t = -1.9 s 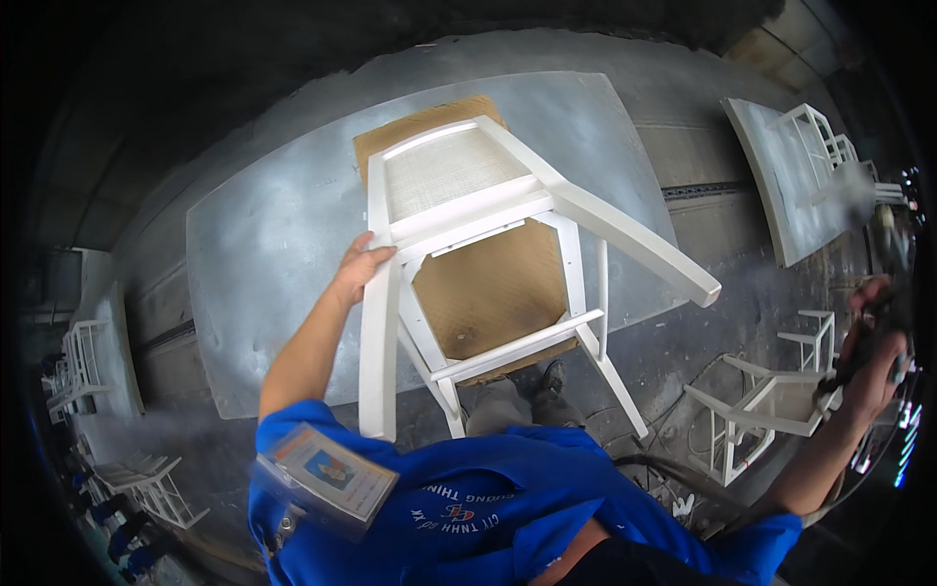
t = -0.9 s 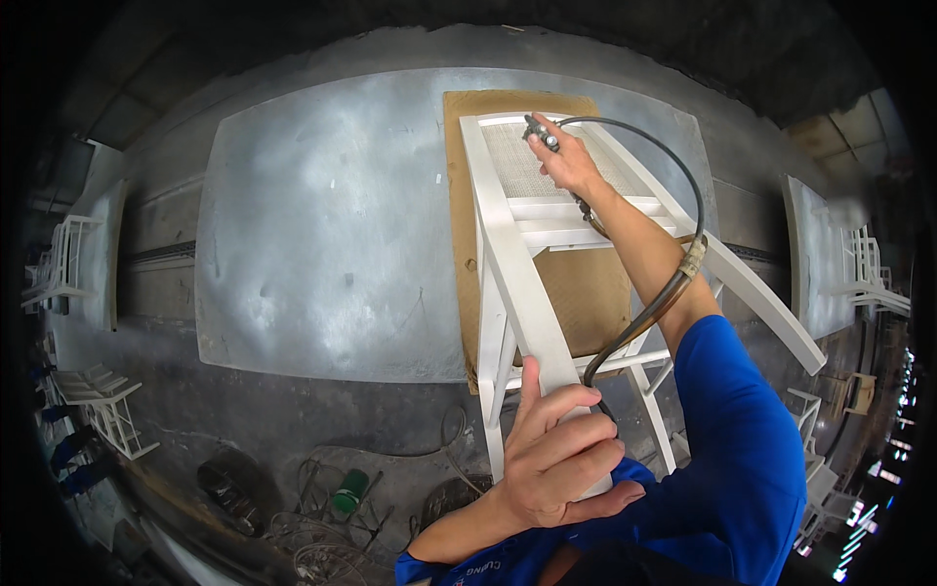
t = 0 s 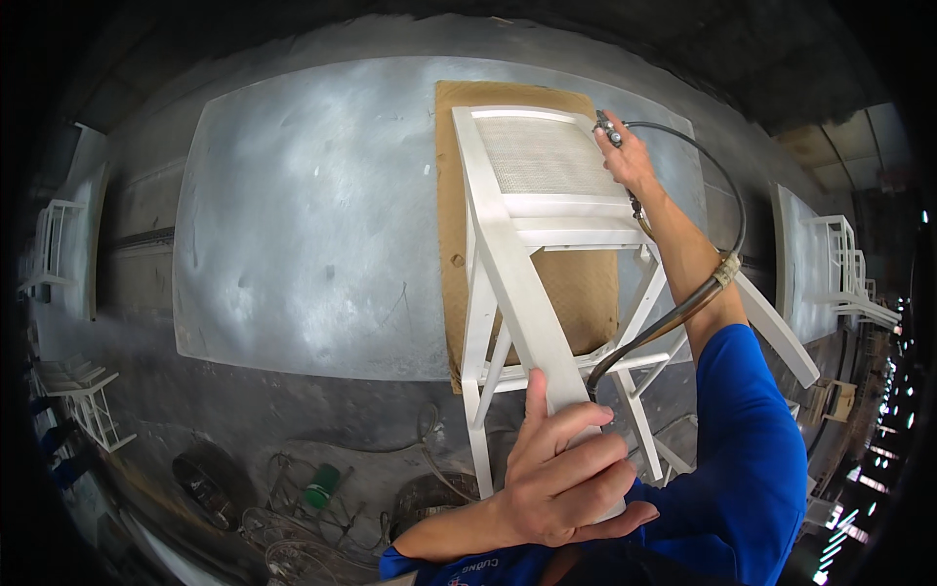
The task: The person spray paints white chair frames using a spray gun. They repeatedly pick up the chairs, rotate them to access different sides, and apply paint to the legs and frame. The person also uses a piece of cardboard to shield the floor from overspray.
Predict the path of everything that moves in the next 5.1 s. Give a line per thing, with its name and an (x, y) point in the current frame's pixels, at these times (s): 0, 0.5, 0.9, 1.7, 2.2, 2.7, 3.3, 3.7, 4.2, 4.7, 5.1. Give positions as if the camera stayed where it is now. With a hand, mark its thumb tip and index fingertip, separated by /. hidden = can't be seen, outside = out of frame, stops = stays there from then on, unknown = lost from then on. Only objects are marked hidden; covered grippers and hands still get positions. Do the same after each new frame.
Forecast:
white chair frame with woven back: (556, 256) (561, 251) (576, 273) (648, 374) (633, 383) (638, 379) (645, 363) (640, 317) (562, 263) (549, 277) (566, 273)
spray gun with hose: (608, 130) (539, 122) (593, 117) (700, 437) (697, 404) (691, 409) (709, 420) (754, 434) (766, 339) (727, 381) (758, 362)
left hand: (654, 504)/(627, 473) (662, 495)/(628, 468) (648, 468)/(623, 445) (602, 362)/(560, 317) (610, 351)/(573, 305) (611, 348)/(578, 305) (592, 329)/(563, 287) (523, 312)/(486, 276) (382, 329)/(330, 300) (365, 352)/(303, 314) (400, 349)/(339, 314)
right hand: (595, 131)/(604, 118) (527, 129)/(529, 109) (578, 122)/(587, 93) (682, 457)/(707, 402) (685, 421)/(706, 367) (679, 425)/(699, 372) (698, 432)/(719, 389) (748, 443)/(763, 406) (766, 351)/(768, 317) (728, 389)/(720, 363) (758, 372)/(755, 339)

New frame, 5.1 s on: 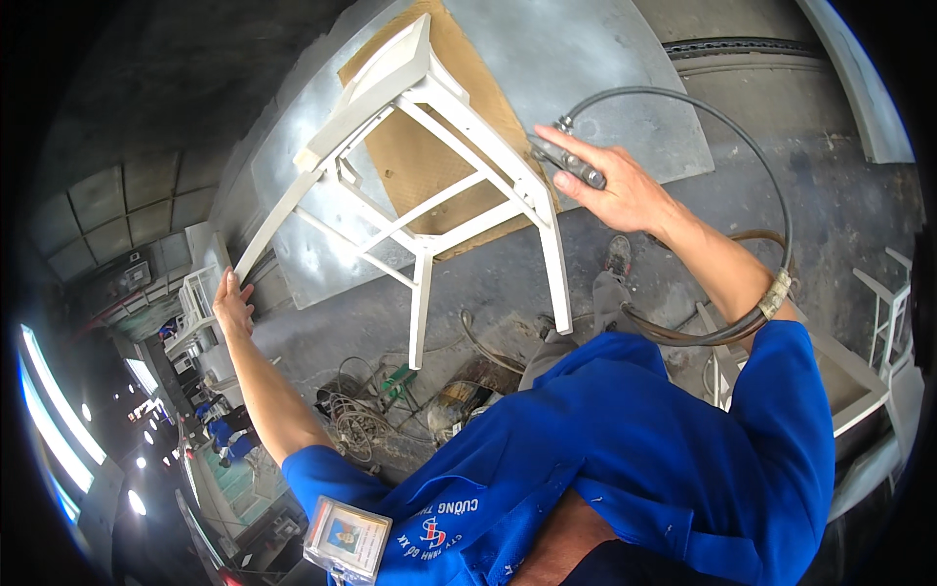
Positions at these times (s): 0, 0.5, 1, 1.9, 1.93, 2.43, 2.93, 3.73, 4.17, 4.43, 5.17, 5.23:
white chair frame with woven back: (410, 161) (409, 163) (409, 169) (399, 161) (399, 162) (411, 152) (416, 153) (408, 170) (403, 157) (406, 155) (429, 127) (429, 127)
spray gun with hose: (567, 161) (589, 173) (619, 275) (479, 362) (456, 358) (349, 361) (372, 379) (465, 336) (481, 347) (406, 390) (343, 309) (328, 306)
left hand: (229, 272)/(229, 267) (228, 268)/(229, 264) (231, 262)/(231, 257) (240, 238)/(241, 221) (240, 238)/(241, 221) (246, 236)/(248, 219) (242, 232)/(251, 214) (240, 233)/(243, 218) (241, 229)/(243, 210) (245, 236)/(242, 210) (339, 273)/(345, 268) (350, 292)/(354, 291)
right hand: (555, 179)/(536, 128) (581, 193)/(565, 145) (607, 296)/(606, 236) (464, 371)/(480, 321) (444, 368)/(452, 316) (340, 367)/(341, 324) (360, 382)/(369, 343) (451, 342)/(461, 311) (470, 350)/(483, 322) (400, 396)/(406, 370) (337, 309)/(342, 289) (325, 306)/(324, 287)

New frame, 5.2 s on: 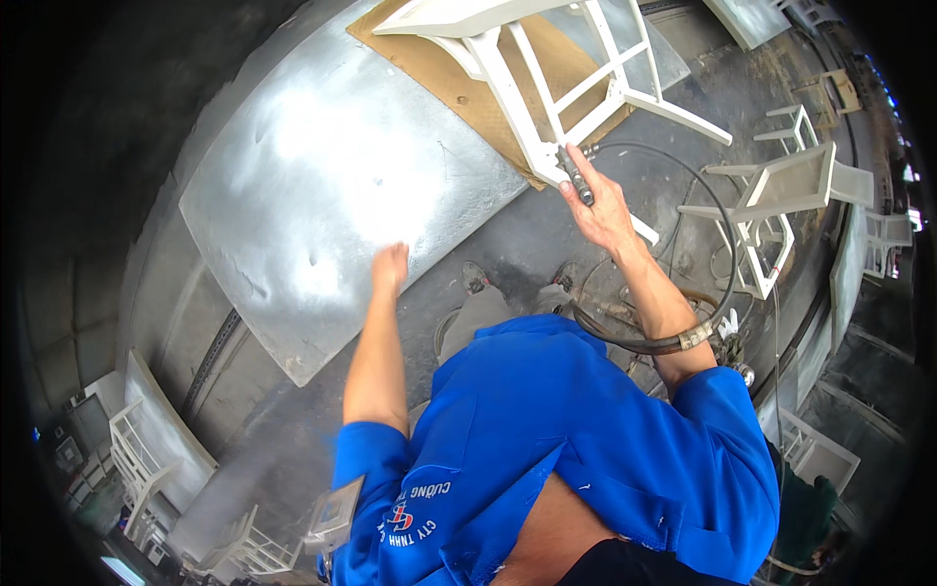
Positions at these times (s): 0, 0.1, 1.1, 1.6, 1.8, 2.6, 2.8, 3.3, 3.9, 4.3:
spray gun with hose: (575, 174) (570, 161) (586, 165) (606, 221) (657, 218) (681, 203) (701, 149) (694, 51) (706, 33) (690, 139)
left hand: (406, 243)/(402, 243) (407, 289)/(403, 292) (394, 332)/(394, 331) (403, 336)/(403, 335) (407, 340)/(407, 340) (406, 297)/(403, 298) (422, 289)/(421, 290) (475, 321)/(472, 325) (443, 318)/(440, 320) (440, 288)/(436, 290)
right hand: (561, 183)/(569, 144) (555, 172)/(563, 129) (569, 179)/(581, 130) (591, 228)/(602, 186) (639, 230)/(655, 184) (677, 217)/(683, 172) (694, 155)/(695, 118) (696, 56)/(676, 26) (706, 36)/(695, 12) (684, 141)/(680, 117)

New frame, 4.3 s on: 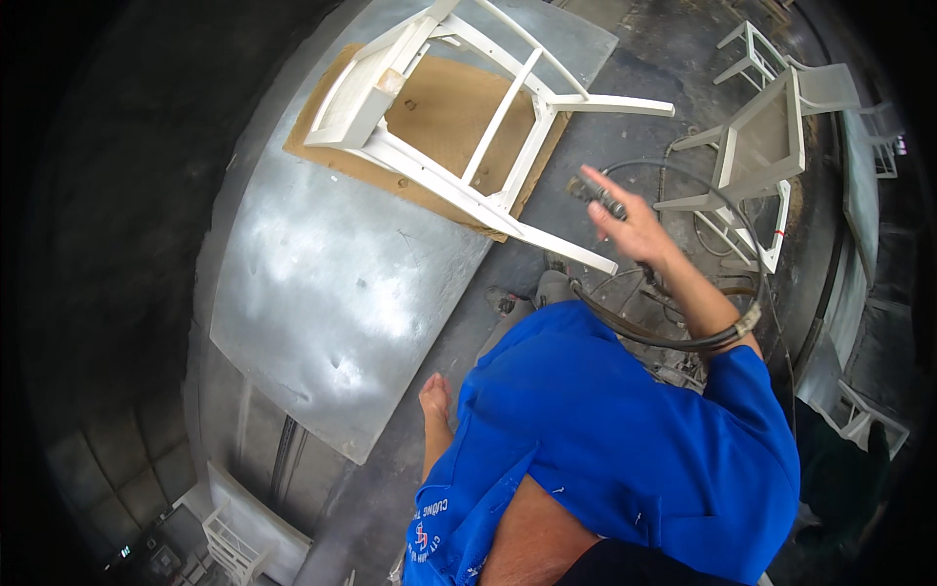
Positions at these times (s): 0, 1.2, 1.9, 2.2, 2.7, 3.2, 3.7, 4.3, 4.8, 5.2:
white chair frame with woven back: (425, 110) (425, 110) (421, 92) (431, 109) (420, 84) (417, 72) (247, 113) (190, 213) (233, 259) (264, 157)
spray gun with hose: (597, 195) (658, 249) (697, 207) (634, 134) (492, 30) (526, 75) (544, 102) (532, 169) (521, 221) (601, 266)
left hand: (438, 375)/(437, 373) (430, 91)/(405, 68) (339, 125)/(337, 133) (331, 146)/(341, 152) (326, 144)/(338, 138) (305, 115)/(307, 118) (79, 147)/(84, 156) (163, 361)/(142, 349) (225, 392)/(221, 384) (418, 307)/(418, 307)
right hand: (588, 205)/(582, 167) (658, 279)/(649, 224) (614, 151)/(582, 81) (553, 149)/(514, 92) (453, 65)/(432, 12) outside outside (387, 282)/(384, 266) (434, 240)/(433, 221) (583, 251)/(580, 230)

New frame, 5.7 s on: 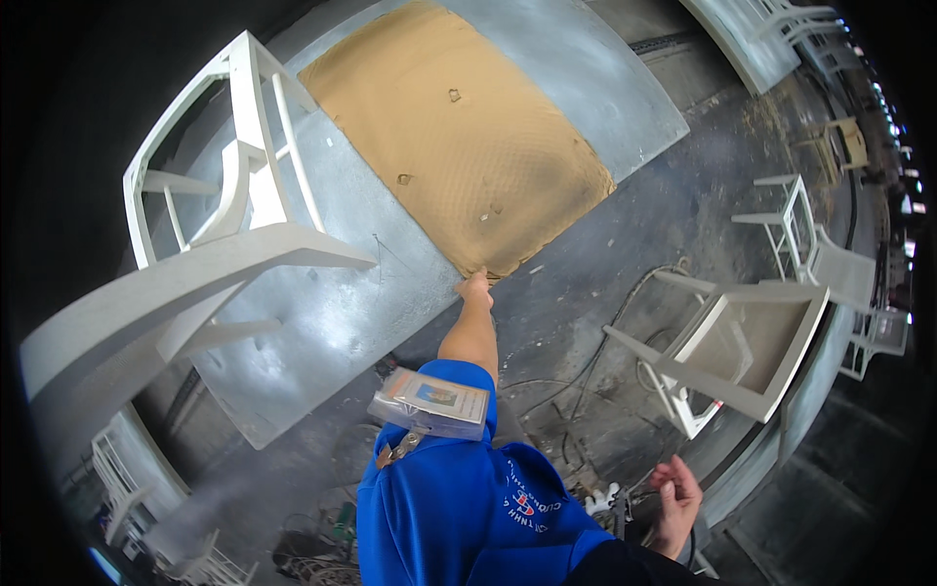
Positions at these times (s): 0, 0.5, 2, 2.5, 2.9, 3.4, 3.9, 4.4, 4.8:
spray gun with hose: (622, 505) (623, 441) (457, 527) (302, 564) (227, 583) hidden hidden hidden (151, 498)
brown cardboard sheet: (461, 139) (463, 124) (283, 467) outside outside hidden outside (115, 530) (116, 522)
left hand: (482, 266)/(463, 283) (493, 262)/(493, 274) (301, 462)/(306, 446) outside outside outside outside (169, 549)/(170, 549) (149, 535)/(146, 530)
right hand: (665, 483)/(674, 457) (648, 471)/(659, 433) (428, 523)/(414, 445) (244, 564)/(215, 519) (217, 585)/(205, 562) (189, 555)/(182, 543) (192, 566)/(189, 560) (185, 535)/(184, 522) (138, 498)/(142, 485)

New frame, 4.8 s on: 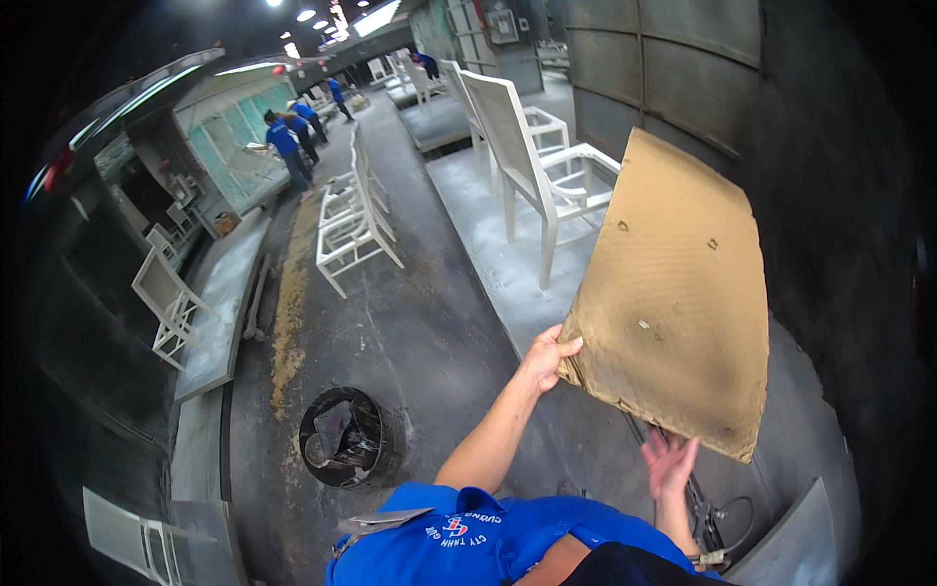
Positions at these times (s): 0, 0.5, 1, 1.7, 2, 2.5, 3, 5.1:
spray gun with hose: (706, 520) hidden hidden (534, 353) (526, 342) hidden hidden hidden
brown cardboard sheet: (674, 293) (610, 301) (653, 264) (603, 244) (587, 229) (606, 239) (618, 265) (570, 185)
white chair frame with woven back: (549, 183) (549, 183) (549, 183) (549, 183) (555, 174) (551, 170) (546, 190) (558, 144)
left hand: (581, 340)/(584, 327) (542, 348)/(550, 340) (533, 311)/(539, 320) (505, 167)/(494, 150) (530, 114)/(522, 87) (488, 71)/(482, 57) (454, 70)/(448, 59) (546, 210)/(567, 179)
right hand: (696, 436)/(680, 422) (667, 421)/(664, 412) (690, 394)/(697, 392) (634, 322)/(639, 328) (610, 308)/(618, 316) (573, 331)/(582, 338) (560, 348)/(575, 358) (596, 243)/(614, 243)

